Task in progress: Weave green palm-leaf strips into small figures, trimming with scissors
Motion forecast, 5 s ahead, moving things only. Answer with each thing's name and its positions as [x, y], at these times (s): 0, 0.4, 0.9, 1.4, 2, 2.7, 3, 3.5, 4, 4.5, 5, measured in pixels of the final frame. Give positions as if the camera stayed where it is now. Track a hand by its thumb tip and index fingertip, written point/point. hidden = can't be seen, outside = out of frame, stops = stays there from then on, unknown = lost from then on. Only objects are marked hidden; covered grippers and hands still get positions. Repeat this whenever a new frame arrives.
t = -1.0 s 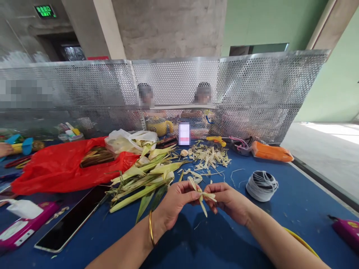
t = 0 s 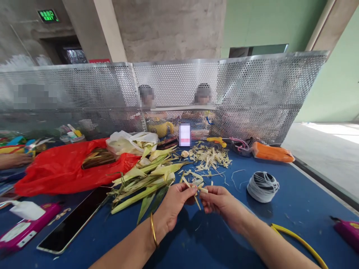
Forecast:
small woven palm-leaf figure: [196, 189] [193, 188] [198, 188] [195, 193] [194, 195] [196, 194] [191, 188] [189, 183] [184, 157] [197, 168] [198, 170]
scissors with red and yellow handles: [274, 226] [274, 226] [274, 226] [274, 226] [274, 226] [274, 226] [262, 227] [271, 231] [213, 180] stops
right hand: [199, 193]/[202, 199] [201, 189]/[198, 185] [202, 188]/[205, 195] [209, 183]/[210, 188] [200, 195]/[197, 197] [206, 189]/[201, 184] [275, 234]/[258, 213] [273, 249]/[257, 220] [213, 191]/[212, 186] [211, 190]/[210, 191] [209, 192]/[208, 194]

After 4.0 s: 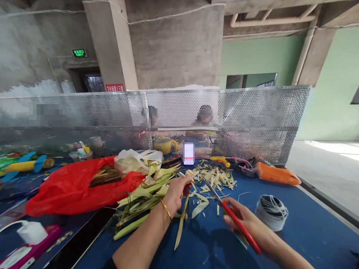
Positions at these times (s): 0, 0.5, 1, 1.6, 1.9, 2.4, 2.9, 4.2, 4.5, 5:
small woven palm-leaf figure: [190, 177] [202, 189] [203, 190] [204, 189] [205, 190] [206, 194] [206, 193] [200, 183] stops
scissors with red and yellow handles: [220, 202] [219, 202] [218, 203] [226, 196] [222, 201] [222, 204] [225, 201] [223, 203] [222, 204] [228, 196]
left hand: [194, 177]/[193, 180] [206, 188]/[204, 192] [207, 189]/[204, 193] [209, 187]/[207, 193] [210, 189]/[205, 195] [212, 194]/[208, 199] [210, 190]/[207, 196] [201, 182]/[197, 179] [201, 182]/[197, 179] [194, 179]/[197, 181]
right hand: [220, 213]/[219, 209] [218, 213]/[217, 214] [216, 215]/[214, 218] [227, 208]/[223, 201] [225, 214]/[220, 211] [224, 218]/[219, 219] [224, 214]/[223, 211] [222, 217]/[218, 210] [223, 219]/[218, 211] [225, 209]/[226, 201]

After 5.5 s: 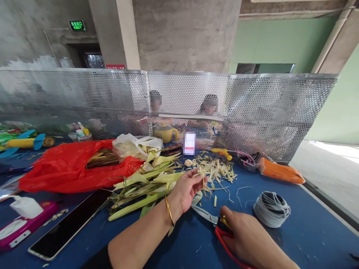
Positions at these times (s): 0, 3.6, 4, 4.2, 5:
small woven palm-leaf figure: [203, 176] [201, 220] hidden hidden hidden
scissors with red and yellow handles: [216, 221] [209, 224] stops
tapered pale green palm-leaf strip: hidden hidden [176, 207] [182, 201] [201, 216]
left hand: [203, 177]/[201, 171] [201, 219]/[200, 205] [181, 212]/[171, 213] [177, 216]/[171, 217] [206, 226]/[201, 229]

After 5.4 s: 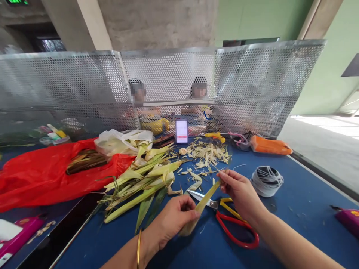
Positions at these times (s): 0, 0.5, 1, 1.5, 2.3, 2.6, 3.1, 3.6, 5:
scissors with red and yellow handles: [214, 204] [214, 204] [214, 204] [214, 204] [214, 204] [214, 204] [212, 204] [211, 190] [208, 200]
tapered pale green palm-leaf strip: [203, 204] [186, 184] [187, 193] [192, 185] [195, 217] [190, 221] [164, 198] [164, 189] [175, 194]
left hand: [202, 214]/[195, 214] [189, 190]/[182, 193] [197, 197]/[193, 195] [196, 196]/[195, 206] [205, 201]/[200, 207] [203, 203]/[196, 203] [176, 181]/[173, 180] [175, 175]/[178, 182] [187, 183]/[187, 195]
right hand: [219, 171]/[218, 176] [221, 169]/[221, 167] [193, 200]/[200, 210] [209, 184]/[210, 191] [198, 200]/[202, 207] [202, 204]/[202, 209] [240, 213]/[216, 199] [219, 215]/[208, 186] [209, 217]/[205, 205]

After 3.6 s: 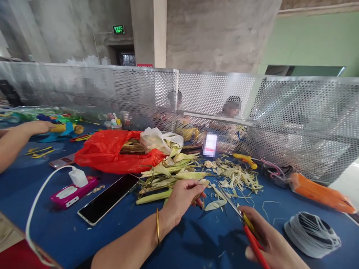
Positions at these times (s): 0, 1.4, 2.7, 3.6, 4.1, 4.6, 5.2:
scissors with red and yellow handles: [240, 214] [237, 223] [242, 240] stops
tapered pale green palm-leaf strip: [194, 194] [204, 203] [217, 246] [225, 258] [221, 258] [220, 260] [219, 257]
left hand: [207, 185]/[207, 192] [218, 197]/[214, 208] [225, 213]/[214, 213] [230, 228]/[221, 225] [225, 215]/[221, 223] [222, 215]/[221, 224] [224, 210]/[219, 222]
right hand: [244, 246]/[233, 209] [233, 242]/[229, 229] [211, 214]/[218, 221] [220, 216]/[222, 219] [221, 214]/[224, 221] stops

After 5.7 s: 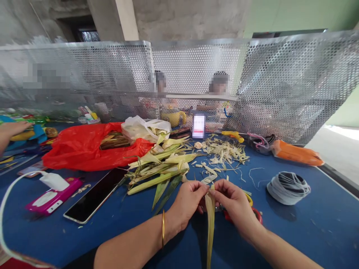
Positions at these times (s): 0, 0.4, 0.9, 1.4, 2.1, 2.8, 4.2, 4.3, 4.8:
tapered pale green palm-leaf strip: [211, 223] [210, 221] [209, 217] [207, 214] [205, 208] [205, 199] [208, 197] [205, 198] [147, 150]
left hand: [213, 185]/[210, 195] [215, 184]/[210, 195] [213, 182]/[208, 193] [211, 184]/[208, 193] [208, 180]/[206, 190] [209, 183]/[206, 191] [204, 175]/[209, 177] [201, 172]/[205, 179] [163, 148]/[160, 154]
right hand: [209, 188]/[214, 194] [211, 186]/[214, 194] [209, 189]/[211, 196] [210, 189]/[213, 195] [206, 193]/[209, 199] [205, 195]/[210, 202] [204, 196]/[205, 205] [202, 199]/[203, 212] [213, 206]/[214, 207]

